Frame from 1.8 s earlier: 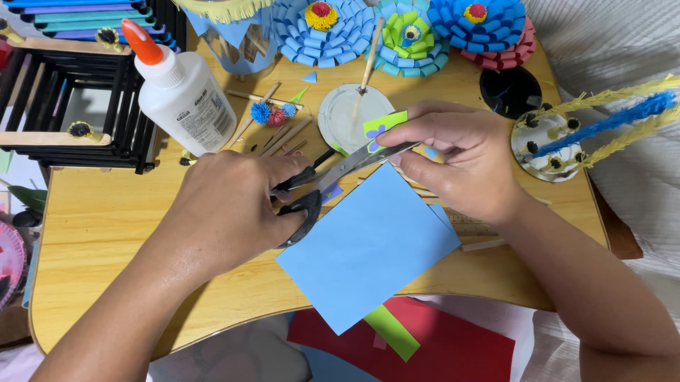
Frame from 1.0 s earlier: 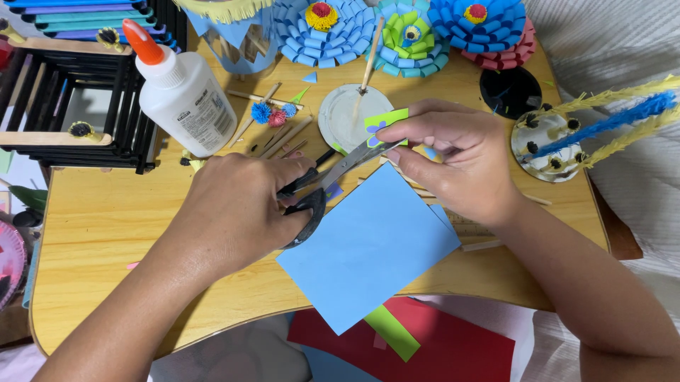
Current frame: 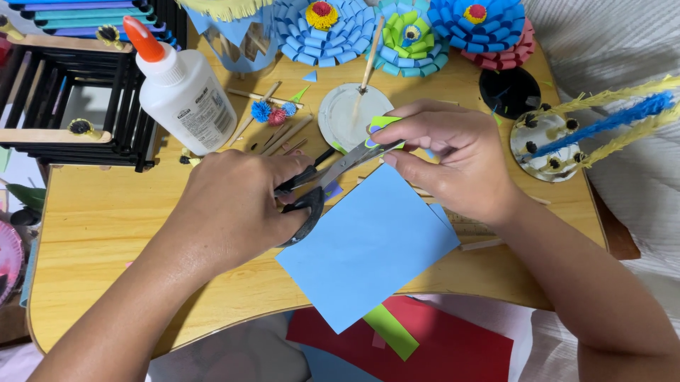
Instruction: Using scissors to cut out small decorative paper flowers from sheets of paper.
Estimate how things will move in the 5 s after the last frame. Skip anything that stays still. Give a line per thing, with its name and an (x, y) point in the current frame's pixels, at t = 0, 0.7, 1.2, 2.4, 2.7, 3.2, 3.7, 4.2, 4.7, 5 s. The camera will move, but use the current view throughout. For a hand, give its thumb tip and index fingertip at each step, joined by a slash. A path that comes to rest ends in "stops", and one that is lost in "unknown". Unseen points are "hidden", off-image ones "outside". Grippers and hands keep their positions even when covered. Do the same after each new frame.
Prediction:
black-handled metal scissors: (328, 176) (330, 176) (330, 177) (323, 166) (329, 161) (340, 171) (344, 166) (341, 168) stops
small green paper piece with purple flower: (381, 132) (383, 129) (382, 131) (403, 109) (416, 102) (403, 112) (397, 120) (391, 124) (394, 121) (390, 117)
left hand: (290, 213)/(311, 174) (293, 214)/(311, 166) (295, 213)/(315, 165) (287, 213)/(302, 169) (301, 208)/(292, 185) (314, 211)/(298, 200) (314, 210)/(310, 191) (310, 213)/(306, 192) (312, 213)/(308, 192) (308, 209)/(303, 192)
right hand: (384, 154)/(378, 137) (384, 153)/(378, 134) (384, 153)/(378, 136) (413, 121)/(408, 105) (417, 117)/(429, 96) (400, 132)/(415, 119) (391, 139)/(407, 133) (388, 143)/(403, 135) (393, 141)/(425, 117) (385, 136)/(417, 79)

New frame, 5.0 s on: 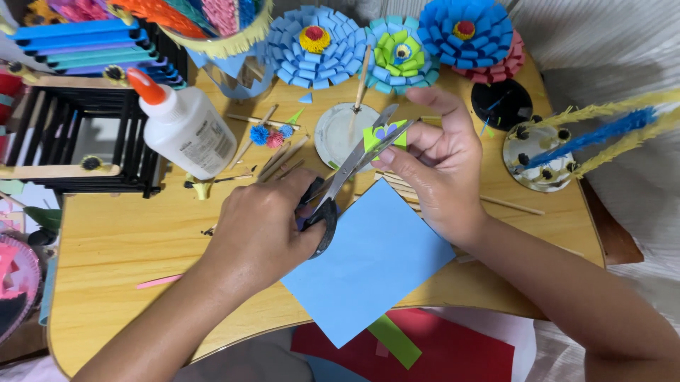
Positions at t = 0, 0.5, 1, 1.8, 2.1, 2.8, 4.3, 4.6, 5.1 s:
black-handled metal scissors: (339, 179) (320, 160) (312, 160) (314, 166) (314, 166) (315, 166) (280, 98) (274, 95) (278, 103)
small green paper piece with purple flower: (386, 135) (350, 117) (338, 112) (338, 118) (336, 124) (334, 125) (346, 109) (333, 129) (339, 139)
left hand: (310, 222)/(305, 206) (303, 211)/(299, 169) (292, 213)/(289, 158) (293, 211)/(290, 156) (296, 215)/(291, 157) (294, 212)/(293, 152) (322, 139)/(288, 103) (316, 137)/(285, 101) (317, 143)/(290, 108)
right hand: (381, 153)/(410, 99) (350, 135)/(378, 55) (339, 126)/(363, 40) (343, 133)/(355, 45) (340, 139)/(348, 43) (343, 139)/(344, 43) (341, 124)/(343, 66) (330, 149)/(320, 112) (338, 138)/(338, 110)

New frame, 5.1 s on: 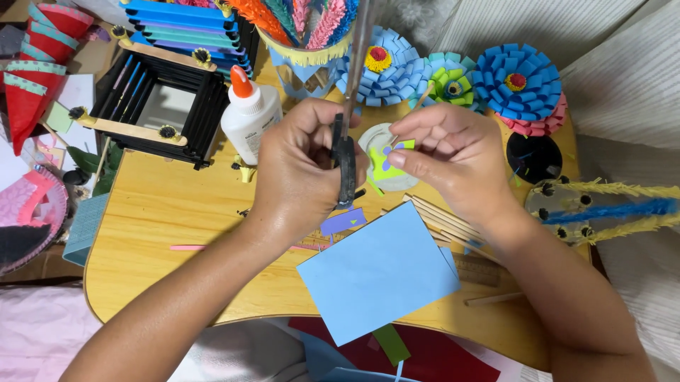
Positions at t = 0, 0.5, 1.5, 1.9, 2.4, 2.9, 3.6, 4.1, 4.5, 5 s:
black-handled metal scissors: (346, 117) (352, 124) (351, 120) (351, 123) (383, 163) (385, 158) (383, 159) (382, 160) stops
small green paper piece with purple flower: (390, 159) (388, 162) (395, 152) (396, 145) (467, 96) (444, 106) (441, 109) (434, 114) (430, 119) (428, 119)
left hand: (371, 159)/(357, 124) (376, 162)/(362, 133) (375, 165)/(363, 136) (378, 162)/(364, 135) (384, 200)/(372, 167) (383, 191)/(373, 164) (381, 189)/(370, 164) (371, 193)/(372, 163) (371, 194)/(371, 164) (365, 194)/(368, 165)
right hand: (388, 157)/(394, 132) (384, 162)/(389, 133) (388, 155)/(397, 125) (383, 159)/(395, 112) (455, 106)/(490, 56) (433, 120)/(469, 69) (429, 122)/(468, 69) (418, 129)/(462, 68) (416, 133)/(456, 70) (417, 130)/(455, 65)

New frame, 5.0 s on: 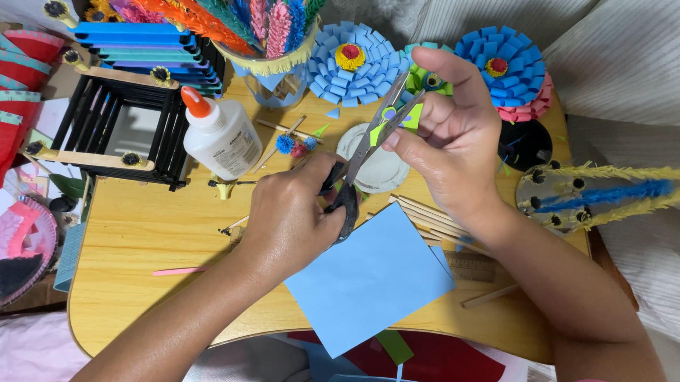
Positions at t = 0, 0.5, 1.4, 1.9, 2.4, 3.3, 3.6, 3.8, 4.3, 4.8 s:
black-handled metal scissors: (354, 166) (351, 167) (346, 167) (339, 161) (338, 155) (327, 139) (324, 138) (333, 151) (300, 204) (317, 205)
small green paper piece with purple flower: (396, 119) (394, 120) (390, 120) (405, 102) (408, 109) (360, 181) (358, 180) (368, 161) (384, 147) (368, 177)
left hand: (344, 200)/(345, 170) (334, 203)/(338, 176) (327, 208)/(332, 171) (354, 202)/(342, 180) (355, 199)/(348, 170) (352, 184)/(339, 153) (351, 182)/(338, 151) (321, 187)/(331, 162) (252, 229)/(282, 185) (274, 227)/(304, 182)
right hand: (387, 132)/(419, 60) (386, 131)/(416, 59) (380, 133)/(401, 64) (392, 117)/(408, 62) (394, 127)/(400, 72) (368, 182)/(346, 128) (371, 193)/(358, 181) (377, 165)/(366, 156) (385, 149)/(398, 138) (369, 178)/(347, 140)

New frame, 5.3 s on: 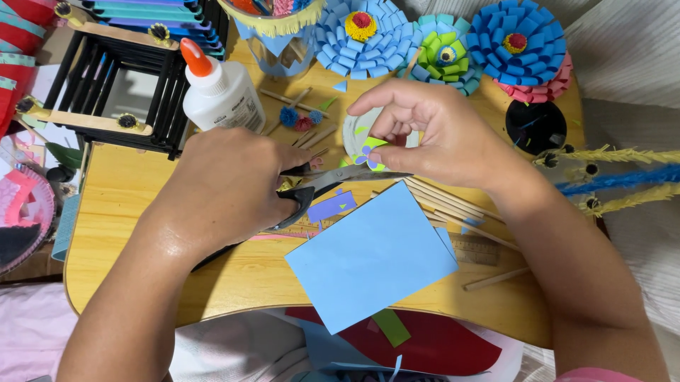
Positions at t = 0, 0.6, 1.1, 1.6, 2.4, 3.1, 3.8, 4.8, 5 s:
black-handled metal scissors: (321, 181) (324, 188) (324, 189) (325, 190) (323, 189) (321, 170) (319, 153) (319, 144) (321, 145)
small green paper piece with purple flower: (371, 154) (369, 165) (368, 169) (369, 170) (368, 172) (372, 141) (376, 112) (372, 95) (369, 98)
left hand: (278, 200)/(309, 161) (282, 207)/(312, 160) (284, 208)/(310, 165) (285, 210)/(313, 163) (283, 209)/(310, 168) (279, 192)/(312, 150) (272, 181)/(303, 136) (295, 172)/(306, 126) (294, 173)/(307, 124)
right hand: (374, 155)/(352, 114) (372, 163)/(345, 123) (371, 166)/(341, 129) (372, 167)/(343, 131) (364, 169)/(388, 166) (377, 137)/(368, 136) (404, 143)/(382, 108) (378, 124)/(379, 96) (377, 127)/(378, 98)

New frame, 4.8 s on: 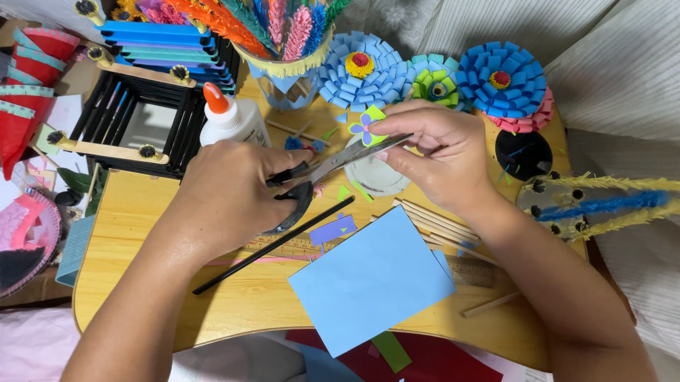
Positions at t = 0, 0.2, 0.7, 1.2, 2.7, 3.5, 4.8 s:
left hand: (298, 195)/(309, 153) (297, 196)/(309, 151) (284, 205)/(310, 147) (287, 203)/(311, 150) (289, 203)/(310, 150) (299, 197)/(311, 151) (294, 198)/(312, 144)
right hand: (375, 152)/(376, 127) (374, 154)/(375, 129) (374, 156)/(369, 131) (368, 156)/(372, 130) (384, 148)/(379, 130) (383, 146)/(382, 124) (383, 139)/(431, 60)

